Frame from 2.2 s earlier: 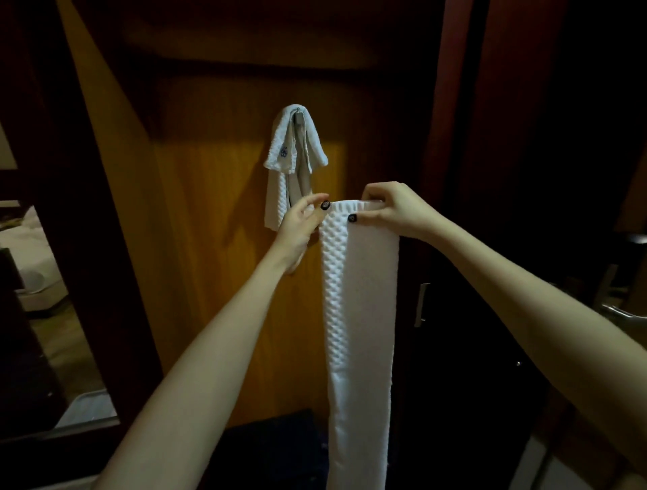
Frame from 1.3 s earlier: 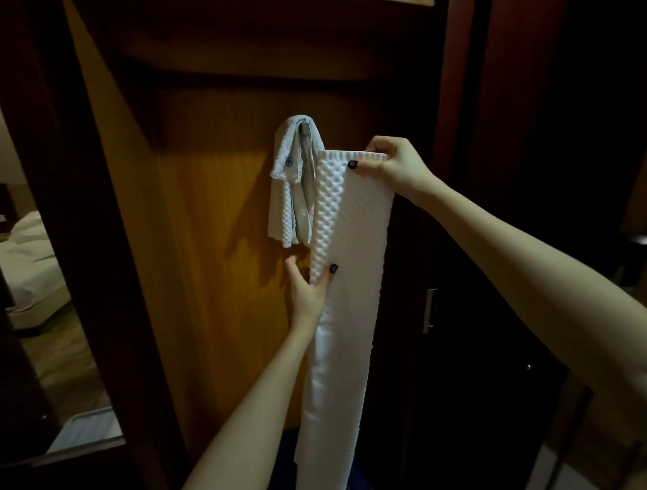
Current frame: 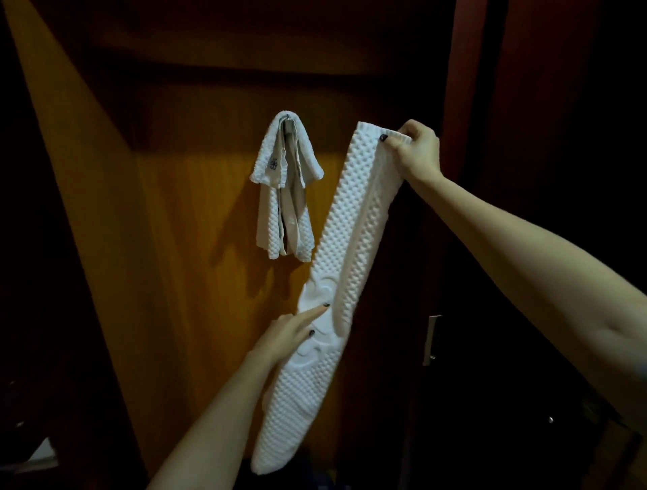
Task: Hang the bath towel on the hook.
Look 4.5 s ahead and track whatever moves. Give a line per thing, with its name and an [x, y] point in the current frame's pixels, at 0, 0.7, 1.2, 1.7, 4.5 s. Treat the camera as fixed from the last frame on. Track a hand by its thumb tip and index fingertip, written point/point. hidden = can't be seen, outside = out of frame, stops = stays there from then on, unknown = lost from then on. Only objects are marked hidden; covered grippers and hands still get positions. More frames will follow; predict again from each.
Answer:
white waffle-textured bath towel: [326, 298] [275, 295] [257, 268] [243, 218] [276, 97]
left hand: [310, 329]/[325, 301] [287, 263]/[295, 261] [234, 256]/[238, 250] [230, 178]/[239, 164] [246, 83]/[247, 84]
right hand: [387, 137]/[394, 145] [327, 238]/[327, 212] [410, 179]/[399, 171] [405, 185]/[404, 179] [320, 80]/[315, 76]

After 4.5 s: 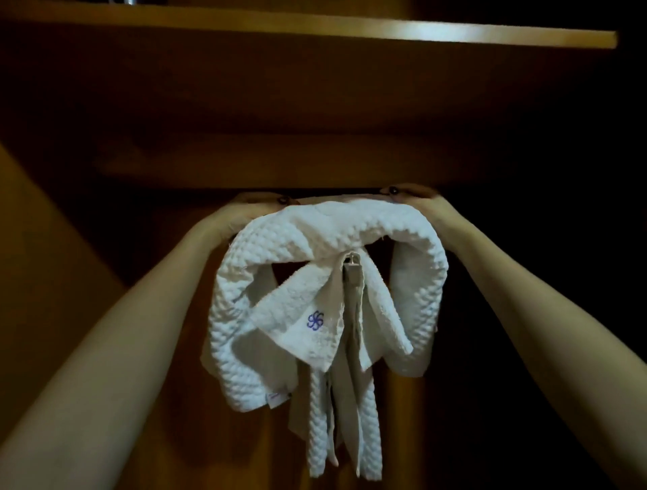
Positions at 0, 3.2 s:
white waffle-textured bath towel: [329, 222] [343, 237]
left hand: [288, 208]/[288, 209] [309, 236]/[325, 229]
right hand: [392, 197]/[385, 194] [380, 242]/[368, 224]

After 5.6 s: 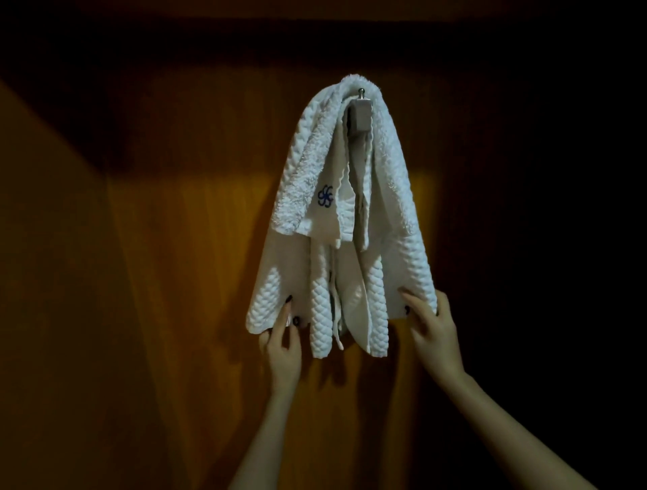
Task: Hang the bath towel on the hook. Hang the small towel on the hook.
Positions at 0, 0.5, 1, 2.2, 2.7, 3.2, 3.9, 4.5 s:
white waffle-textured bath towel: hidden hidden [392, 261] [407, 233] [385, 267] [394, 260] stops

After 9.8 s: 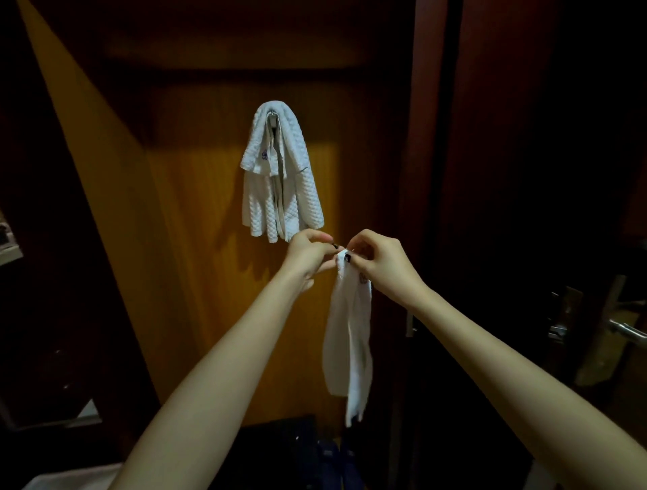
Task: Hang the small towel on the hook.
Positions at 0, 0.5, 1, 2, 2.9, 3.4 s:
small white towel with blue flower logo: [349, 333] [340, 313] [325, 309] [313, 250] [280, 260] [271, 255]
left hand: [331, 249]/[330, 239] [324, 230]/[331, 232] [295, 204]/[305, 216] [294, 264]/[291, 258] [235, 266]/[236, 250] [208, 245]/[207, 243]
right hand: [349, 253]/[347, 251] [358, 260]/[337, 237] [313, 231]/[329, 224] [355, 179]/[364, 190] [340, 227]/[347, 234] [337, 228]/[334, 223]

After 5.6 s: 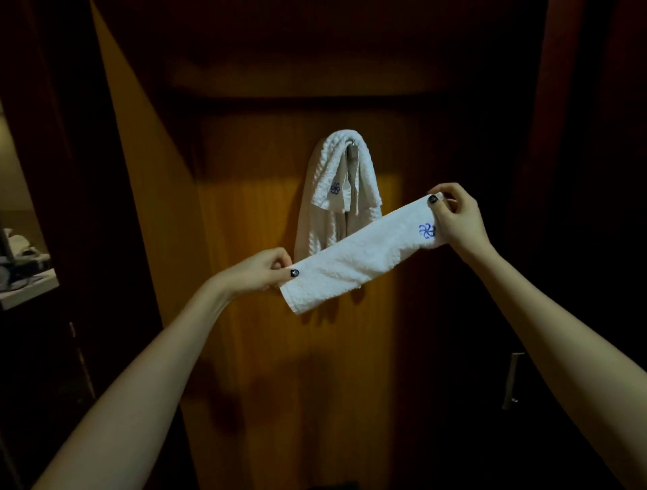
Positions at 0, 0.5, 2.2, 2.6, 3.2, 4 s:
small white towel with blue flower logo: [364, 253] [366, 183] [343, 135] [345, 134] [348, 137] [352, 138]
left hand: [298, 271]/[291, 273] [293, 196]/[295, 192] [285, 150]/[294, 144] [313, 171]/[315, 166] [323, 191]/[322, 184] [322, 214]/[320, 200]
right hand: [434, 197]/[427, 195] [443, 142]/[438, 139] [392, 148]/[385, 138] [382, 168]/[379, 159] [365, 182]/[367, 174] [379, 230]/[386, 213]

